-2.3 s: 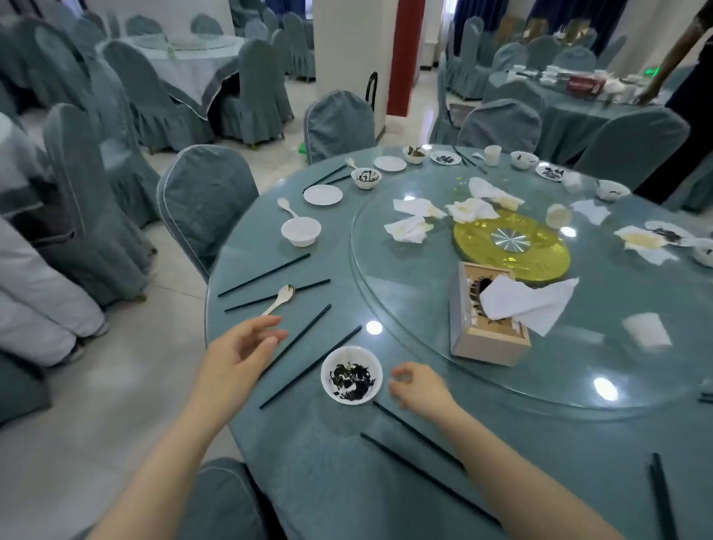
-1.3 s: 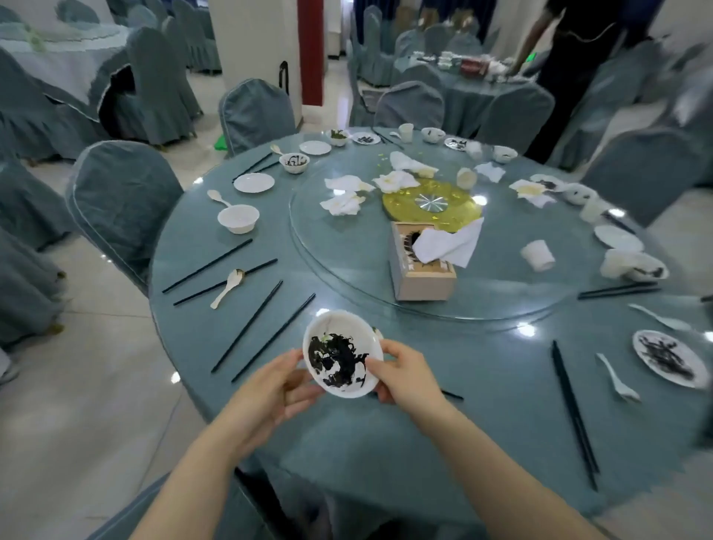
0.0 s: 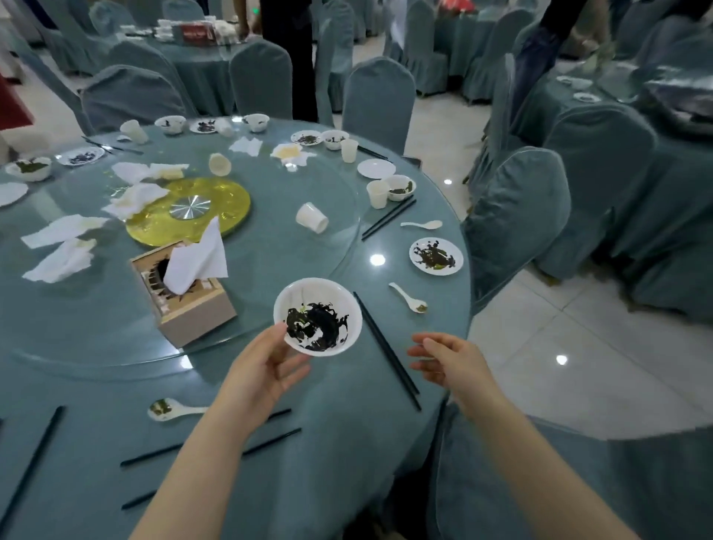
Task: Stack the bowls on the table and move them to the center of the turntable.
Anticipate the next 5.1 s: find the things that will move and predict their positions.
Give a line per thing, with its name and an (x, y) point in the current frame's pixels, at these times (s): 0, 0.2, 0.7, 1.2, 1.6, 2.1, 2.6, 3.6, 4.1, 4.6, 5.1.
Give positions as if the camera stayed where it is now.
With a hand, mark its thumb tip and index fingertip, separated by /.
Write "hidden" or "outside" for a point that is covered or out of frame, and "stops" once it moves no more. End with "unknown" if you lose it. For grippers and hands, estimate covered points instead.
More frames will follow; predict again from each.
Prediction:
white bowl with black residue: (317, 316) (371, 366) outside outside outside outside outside (501, 194) (458, 191) (470, 179) hidden
white bowl with green sauce: (399, 187) (399, 187) (399, 187) (399, 187) (399, 187) (399, 187) (399, 187) (399, 187) (399, 187) (428, 161) (486, 138)
left hand: (286, 328)/(302, 325) (336, 378)/(353, 374) outside outside outside outside outside (518, 201)/(509, 202) (473, 194)/(466, 195) (487, 179)/(476, 187) (497, 142)/(485, 151)
right hand: (424, 343)/(411, 341) (514, 438)/(502, 429) outside unknown

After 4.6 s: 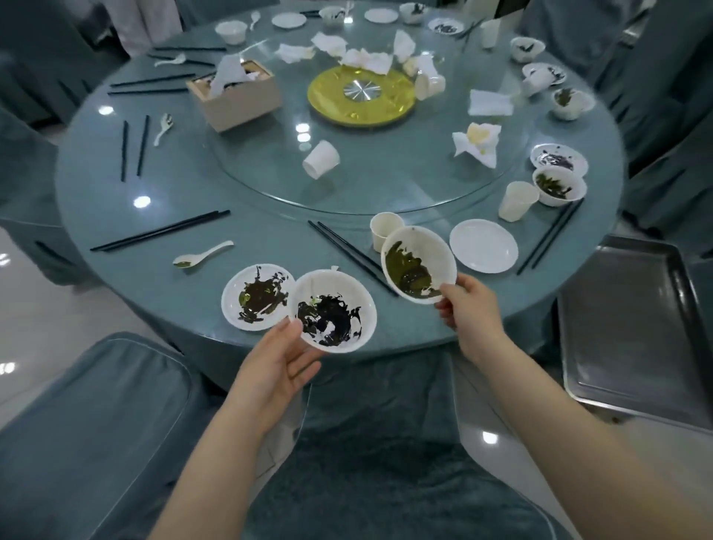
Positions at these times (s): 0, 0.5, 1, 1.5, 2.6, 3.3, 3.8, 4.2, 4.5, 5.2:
white bowl with green sauce: (418, 264) (446, 351) (687, 339) (653, 253) (568, 179) outside hidden hidden hidden hidden
white bowl with green and black residue: (558, 186) (558, 186) (558, 186) (558, 186) (629, 151) outside outside outside outside outside
left hand: (302, 323)/(308, 317) (402, 357)/(409, 348) (670, 348)/(637, 337) (653, 266)/(627, 264) (557, 189)/(559, 188) outside outside outside outside outside
right hand: (442, 285)/(440, 279) (485, 353)/(485, 323) outside outside (649, 158)/(643, 155) outside outside outside outside outside

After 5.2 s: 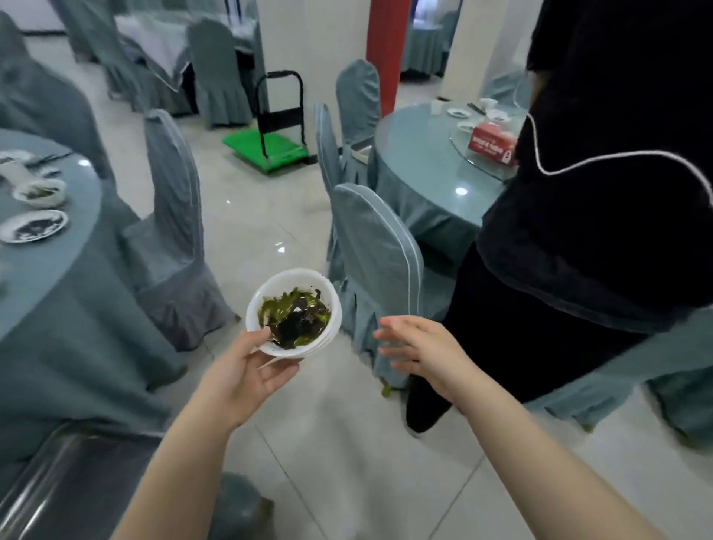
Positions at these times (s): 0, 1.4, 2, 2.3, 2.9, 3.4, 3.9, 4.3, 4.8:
white bowl with green and black residue: (294, 313) outside outside outside outside outside (46, 150) (122, 118) (212, 86)
white bowl with green smears: (41, 193) (41, 193) outside outside outside outside (30, 81) (115, 73) (211, 56)
left hand: (274, 333)/(280, 323) outside outside outside outside outside (39, 157)/(35, 153) (112, 118)/(109, 109) (204, 87)/(205, 82)
right hand: (389, 318)/(378, 324) (39, 241)/(41, 247) outside (10, 207)/(4, 206) (63, 184)/(66, 178) (42, 149)/(34, 147) (67, 119)/(67, 126) (135, 96)/(133, 97) (222, 74)/(215, 73)

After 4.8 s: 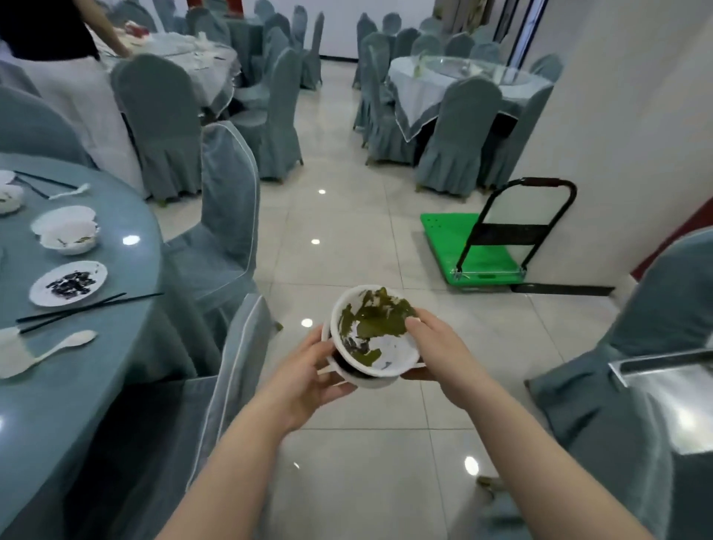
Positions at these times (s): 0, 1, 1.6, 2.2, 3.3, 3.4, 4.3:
white bowl with green smears: (377, 331) (341, 159) (208, 179) (67, 202) outside outside outside
white bowl with green bits: (70, 237) (70, 237) (70, 237) (70, 237) outside outside outside
left hand: (342, 340)/(352, 327) (326, 186)/(320, 177) (205, 203)/(187, 194) (73, 228)/(50, 218) outside outside outside
right hand: (407, 315)/(389, 311) (348, 177)/(344, 177) (221, 158)/(221, 165) (124, 205)/(126, 209) (11, 182)/(8, 180) (8, 185)/(11, 185) outside

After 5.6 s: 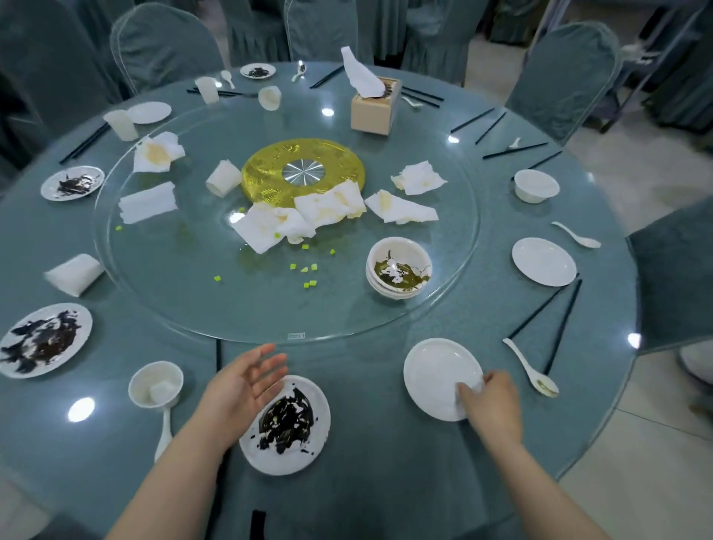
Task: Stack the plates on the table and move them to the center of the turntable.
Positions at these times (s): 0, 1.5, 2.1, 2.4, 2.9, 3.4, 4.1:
clean white plate: (442, 379) (233, 447) (368, 290) (412, 233) (402, 221) (375, 238) (127, 496)
clean white plate: (544, 262) (544, 262) (544, 262) (544, 262) (541, 257) (486, 240) (210, 431)
left hand: (264, 351)/(277, 347) (185, 459)/(201, 444) (331, 290)/(344, 285) (378, 229)/(388, 223) (371, 218)/(381, 212) (338, 241)/(348, 231) (81, 490)/(102, 475)
right hand: (461, 385)/(482, 383) (288, 429)/(293, 438) (504, 346)/(503, 348) (532, 297)/(532, 300) (539, 280)/(536, 281) (503, 273)/(497, 272) (253, 481)/(248, 470)

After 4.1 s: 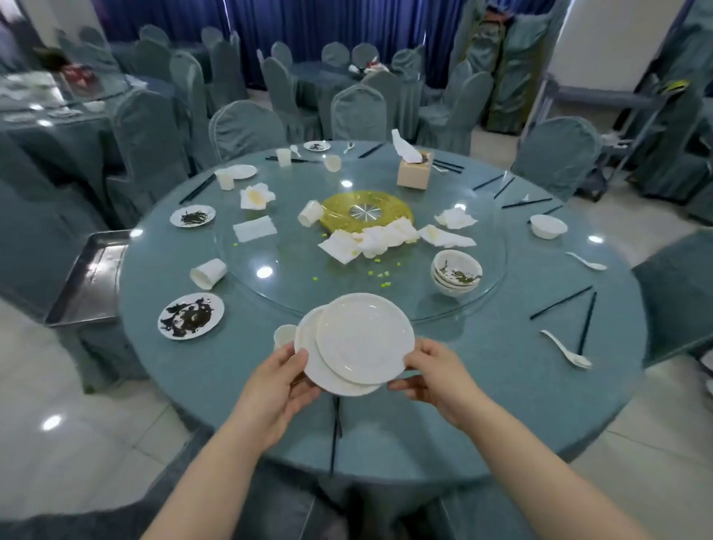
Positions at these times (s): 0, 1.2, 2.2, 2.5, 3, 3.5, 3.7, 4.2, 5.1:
clean white plate: (338, 353) outside hidden hidden hidden hidden hidden hidden hidden
clean white plate: (364, 338) outside outside outside outside hidden hidden hidden hidden
white plate with dark sauce patches: (191, 315) (191, 315) (183, 319) (105, 295) outside outside (33, 213) (50, 197) outside
white plate with brown streaks: (193, 216) (193, 216) (193, 216) (193, 216) (193, 216) (193, 216) (193, 216) (191, 215) outside
left hand: (306, 351)/(317, 344) outside outside outside outside outside outside/(0, 203) (16, 187)/(25, 187) outside
right hand: (401, 363)/(396, 356) (38, 420)/(29, 414) (167, 341)/(167, 342) (90, 314)/(87, 314) outside (44, 235)/(42, 235) (116, 231)/(116, 232) (183, 226)/(184, 230) outside

